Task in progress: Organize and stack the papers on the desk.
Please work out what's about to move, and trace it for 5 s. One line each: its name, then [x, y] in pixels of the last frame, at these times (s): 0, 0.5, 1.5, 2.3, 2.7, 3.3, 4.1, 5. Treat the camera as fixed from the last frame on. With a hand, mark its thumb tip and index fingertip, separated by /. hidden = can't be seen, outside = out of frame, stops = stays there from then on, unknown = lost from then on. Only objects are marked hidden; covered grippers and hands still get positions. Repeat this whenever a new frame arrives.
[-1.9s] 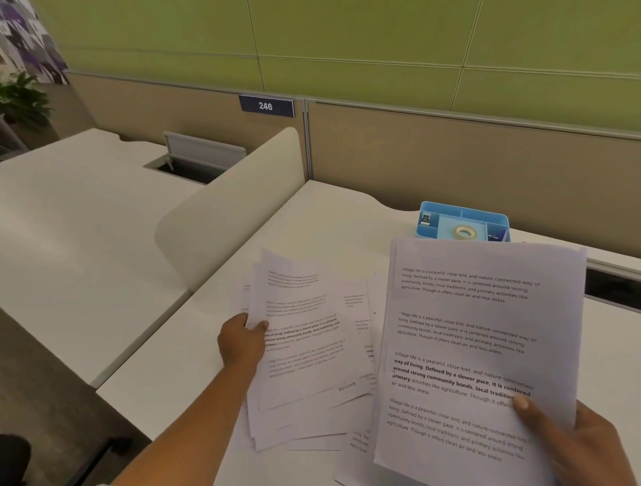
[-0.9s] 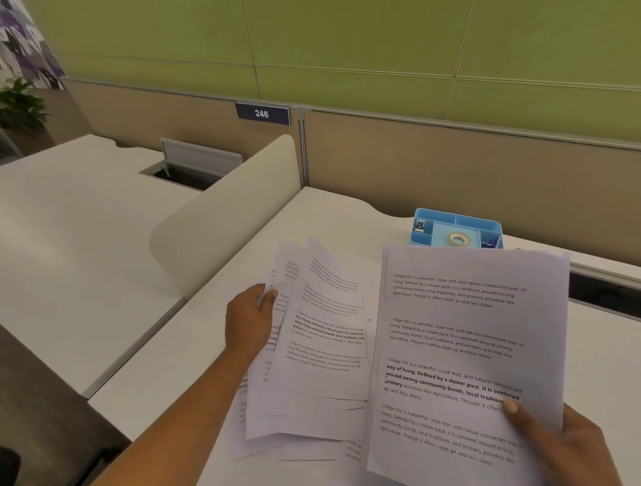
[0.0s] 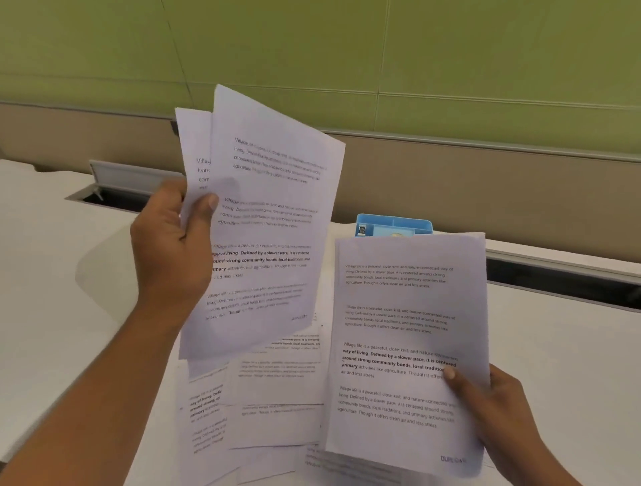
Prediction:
stack of printed papers: [409, 353] [389, 321] [431, 327] [434, 369] [439, 371] [401, 360] [290, 348] [264, 347]
printed sheets stamped DUPLICATE: [262, 228] [399, 301] hidden hidden hidden hidden hidden hidden
printed sheets stamped DUPLICATE: hidden hidden hidden hidden hidden hidden [448, 377] [381, 360]
left hand: [210, 189]/[216, 186] [332, 241]/[337, 235] [393, 312]/[395, 298] [369, 285]/[406, 288] [395, 348]/[388, 324] [367, 356]/[365, 343] [267, 361]/[265, 350] [236, 355]/[239, 348]
right hand: [442, 371]/[441, 369] [445, 352]/[443, 358] [461, 359]/[454, 343] [466, 367]/[464, 341] [468, 387]/[470, 355] [443, 393]/[435, 390] [455, 384]/[498, 393] [415, 363]/[419, 363]

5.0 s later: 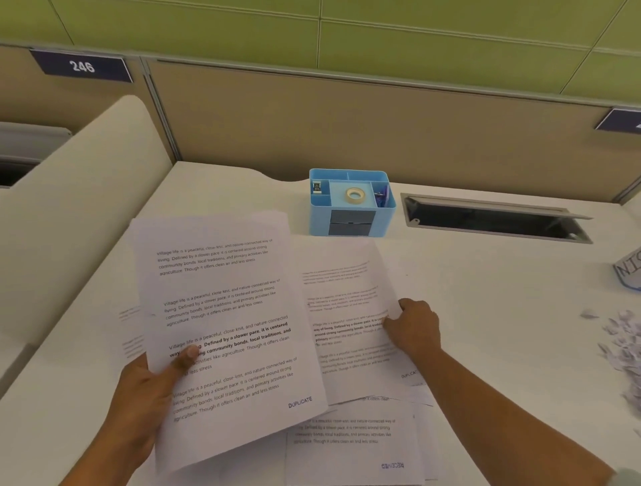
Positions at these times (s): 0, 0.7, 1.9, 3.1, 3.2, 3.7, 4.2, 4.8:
stack of printed papers: [228, 336] [265, 322] [351, 308] [415, 294] [420, 297] [401, 312] [396, 297] [425, 294]
printed sheets stamped DUPLICATE: [353, 321] [359, 313] [382, 316] hidden hidden hidden hidden hidden
left hand: [196, 353]/[196, 343] [233, 335]/[233, 325] [289, 302]/[297, 293] [379, 318]/[379, 299] [380, 316]/[378, 298] [360, 302]/[360, 288] [309, 304]/[295, 315] [327, 325]/[305, 312]
right hand: [387, 318]/[390, 317] [394, 316]/[391, 309] [416, 323]/[412, 317] [438, 322]/[439, 309] [441, 325]/[445, 308] [445, 345]/[430, 330] [440, 323]/[432, 323] [462, 321]/[455, 319]

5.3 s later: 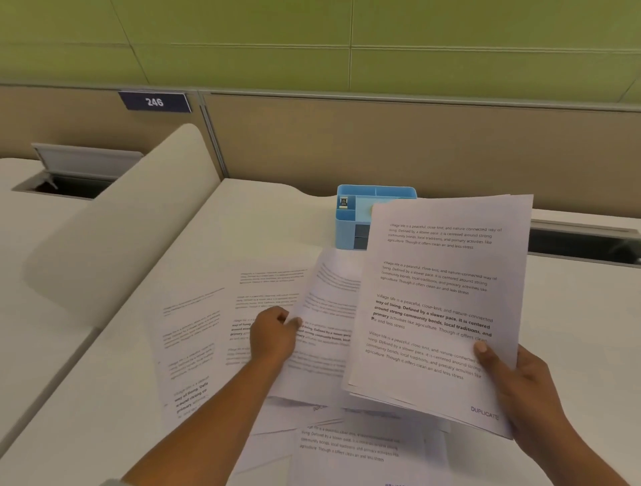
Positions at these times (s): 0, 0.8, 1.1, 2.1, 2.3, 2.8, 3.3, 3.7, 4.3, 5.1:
stack of printed papers: [441, 311] [402, 309] [405, 305] [388, 310] [394, 312] [401, 322] [416, 338] [397, 336] [381, 330] [386, 343]
few printed sheets: [262, 316] [281, 341] [278, 331] [380, 319] [391, 324] hidden hidden hidden hidden hidden
few printed sheets: hidden hidden hidden [264, 324] [264, 324] [264, 324] [264, 324] [264, 324] [267, 328] [286, 341]
left hand: [298, 318]/[291, 328] [247, 340]/[235, 329] [241, 323]/[227, 306] [318, 302]/[320, 299] [324, 299]/[327, 305] [356, 310]/[355, 301] [373, 346]/[367, 327] [351, 336]/[346, 321] [265, 347]/[213, 346] [263, 365]/[239, 358]
right hand: [479, 344]/[472, 342] [440, 342]/[435, 338] [446, 339]/[440, 336] [429, 345]/[422, 339] [437, 348]/[429, 336] [476, 324]/[449, 335] [436, 365]/[436, 338] [428, 370]/[424, 358] [411, 352]/[404, 347] [412, 366]/[408, 358]

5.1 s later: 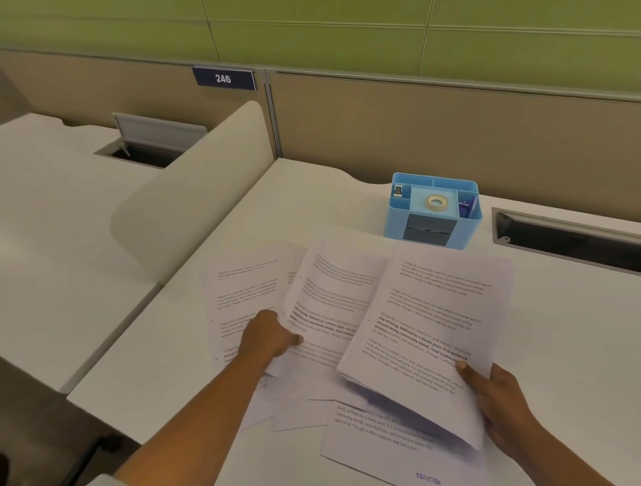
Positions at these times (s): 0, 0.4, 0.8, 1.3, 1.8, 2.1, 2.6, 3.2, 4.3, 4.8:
few printed sheets: [330, 319] [331, 323] [333, 327] [336, 327] [338, 323] [336, 323] [297, 322] [282, 327] [291, 318] [287, 321]
left hand: [307, 338]/[284, 328] [317, 342]/[284, 332] [307, 334]/[290, 344] [328, 319]/[281, 303] [330, 318]/[297, 315] [316, 312]/[298, 302] [256, 303]/[252, 304] [243, 315]/[238, 319] [260, 300]/[235, 280] [260, 299]/[247, 298]

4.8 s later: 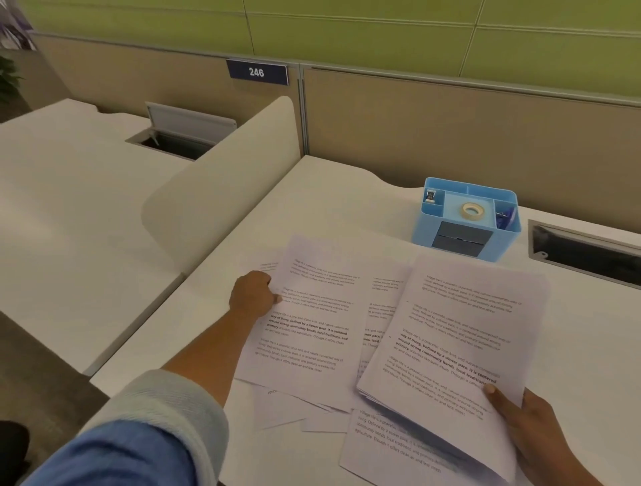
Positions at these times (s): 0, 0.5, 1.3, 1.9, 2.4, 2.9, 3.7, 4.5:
stack of printed papers: [458, 356] [459, 357] [479, 336] [469, 338] [504, 340] [535, 360] [522, 352] [485, 363]
few printed sheets: [309, 323] [315, 326] [351, 272] [451, 315] hidden hidden hidden hidden
left hand: [282, 297]/[269, 295] [293, 289]/[286, 288] [314, 240]/[305, 231] [391, 262]/[398, 276] [460, 320]/[456, 298] [505, 312]/[489, 284] [468, 346]/[471, 317] [443, 357]/[440, 343]
right hand: [483, 385]/[482, 382] [485, 384]/[483, 382] [494, 359]/[489, 350] [510, 364]/[495, 366] [558, 372]/[538, 354] [583, 380]/[580, 347] [540, 403]/[545, 372] [558, 406]/[528, 399]

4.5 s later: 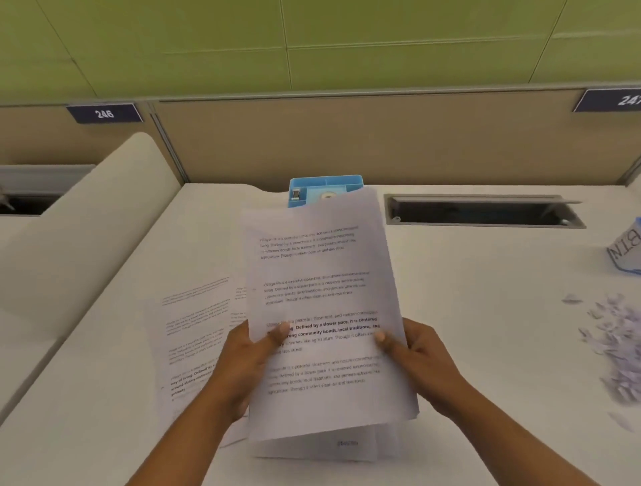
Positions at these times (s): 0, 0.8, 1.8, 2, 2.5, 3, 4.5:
stack of printed papers: [325, 316] [254, 328] [259, 294] [256, 298] [264, 294] [258, 294] [247, 297]
printed sheets stamped DUPLICATE: hidden [352, 310] [350, 316] [350, 320] [355, 328] [355, 321] [369, 286]
left hand: [290, 322]/[292, 312] [226, 344]/[227, 333] [230, 303]/[233, 293] [230, 305]/[232, 295] [235, 303]/[239, 296] [228, 304]/[231, 295] [222, 301]/[224, 294]
right hand: [377, 328]/[364, 331] [378, 356]/[391, 330] [369, 325]/[379, 326] [352, 343]/[376, 329] [358, 359]/[379, 346] [361, 350]/[364, 351] [412, 297]/[410, 294]

